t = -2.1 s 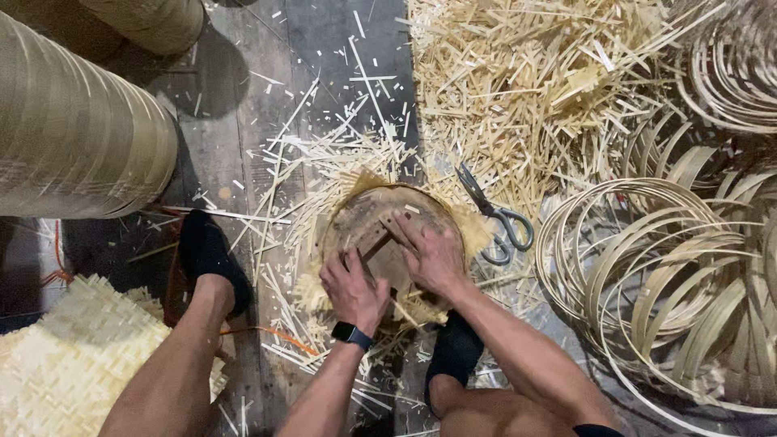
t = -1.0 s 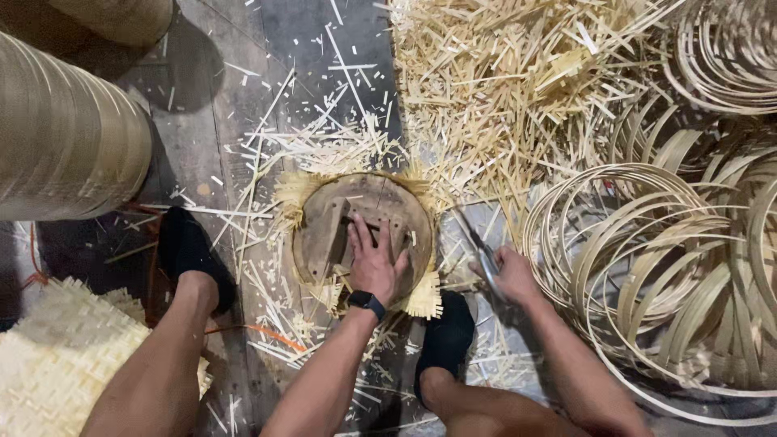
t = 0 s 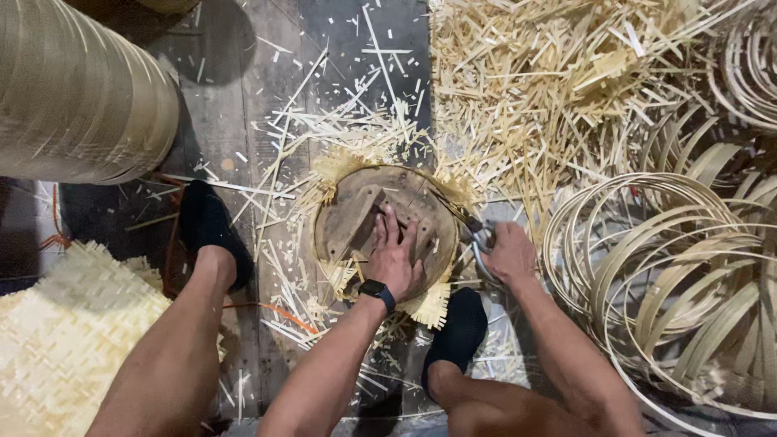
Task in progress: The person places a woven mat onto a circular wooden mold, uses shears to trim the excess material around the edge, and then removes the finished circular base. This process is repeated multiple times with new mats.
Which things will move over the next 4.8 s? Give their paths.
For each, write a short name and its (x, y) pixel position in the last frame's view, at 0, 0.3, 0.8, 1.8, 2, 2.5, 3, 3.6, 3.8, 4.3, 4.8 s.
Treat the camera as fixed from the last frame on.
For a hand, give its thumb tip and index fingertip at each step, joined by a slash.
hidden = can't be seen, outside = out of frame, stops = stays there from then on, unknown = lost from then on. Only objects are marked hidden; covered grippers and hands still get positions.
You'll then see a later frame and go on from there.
metal shears: (477, 229) (480, 225) (493, 212) (468, 213) (447, 202) (443, 195) (445, 204) (445, 203) (475, 217) stops
round wooden mold: (386, 235) (386, 235) (382, 236) (374, 239) (377, 241) (377, 241) (371, 247) stops
round woven bamboo tray: (386, 237) (386, 237) (382, 237) (374, 240) (377, 242) (377, 242) (371, 247) stops
left hand: (419, 264)/(415, 218) (414, 268)/(417, 222) (395, 278)/(418, 239) (405, 278)/(390, 233) (406, 280)/(394, 233) (385, 287)/(392, 245) (426, 246)/(378, 216) (414, 282)/(397, 228) (405, 295)/(402, 240) (418, 264)/(380, 233) (426, 272)/(392, 230)
right hand: (477, 236)/(493, 227) (482, 236)/(495, 235) (490, 225)/(511, 223) (481, 223)/(492, 214) (459, 219)/(477, 206) (461, 211)/(474, 197) (453, 221)/(474, 197) (461, 211)/(470, 203) (482, 225)/(492, 213) (489, 227)/(487, 209) (488, 220)/(485, 206)

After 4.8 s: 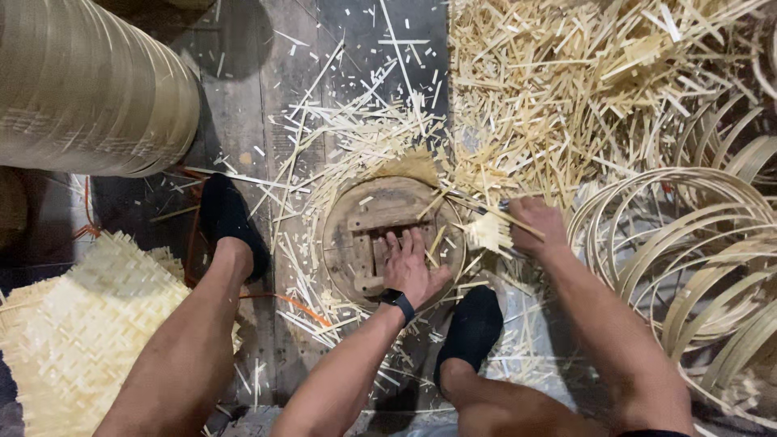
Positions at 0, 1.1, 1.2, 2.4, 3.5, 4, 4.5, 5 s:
metal shears: (499, 211) (447, 194) (456, 196) (495, 193) (545, 201) (525, 219) stops
round wooden mold: (392, 245) (393, 248) (393, 247) (386, 256) (400, 261) (405, 249) (395, 246) (394, 239)
round woven bamboo tray: (392, 245) (393, 249) (393, 248) (386, 258) (399, 262) (405, 249) (395, 246) (394, 239)
left hand: (445, 270)/(412, 228) (408, 309)/(418, 254) (405, 308)/(417, 256) (384, 321)/(410, 277) (430, 193)/(427, 189) (433, 191)/(422, 177) (384, 179)/(374, 184) (356, 182)/(345, 184)
right hand: (511, 220)/(509, 205) (488, 199)/(491, 193) (490, 203)/(492, 199) (499, 204)/(516, 205) (501, 226)/(520, 213) (459, 225)/(463, 230) (461, 237)/(464, 240) (462, 236)/(464, 238)

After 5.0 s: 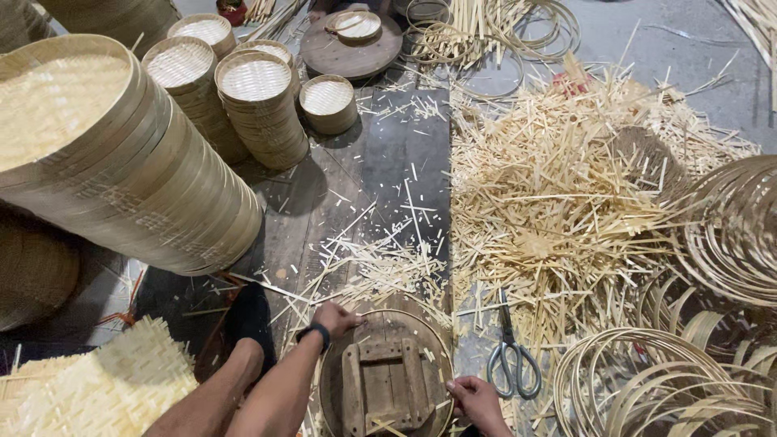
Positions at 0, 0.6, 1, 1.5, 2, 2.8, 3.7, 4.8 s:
round wooden mold: (385, 381) (398, 362) (398, 365) (398, 362) (403, 351) (468, 392) hidden (409, 333)
round woven bamboo tray: (385, 381) (398, 361) (398, 364) (399, 361) (393, 352) (343, 301) (386, 336) (2, 119)
left hand: (358, 321)/(346, 322) (337, 366)/(339, 376) (376, 427)/(377, 433) (382, 422)/(378, 435) (368, 363)/(354, 369) (274, 294)/(289, 304) (445, 347)/(421, 320) (37, 148)/(51, 131)
right hand: (449, 384)/(450, 388) (461, 360)/(460, 356) (459, 361)/(459, 364) (460, 379)/(460, 384) (391, 360)/(407, 337) (517, 391)/(493, 369) (448, 410)/(454, 416) (456, 385)/(460, 388)

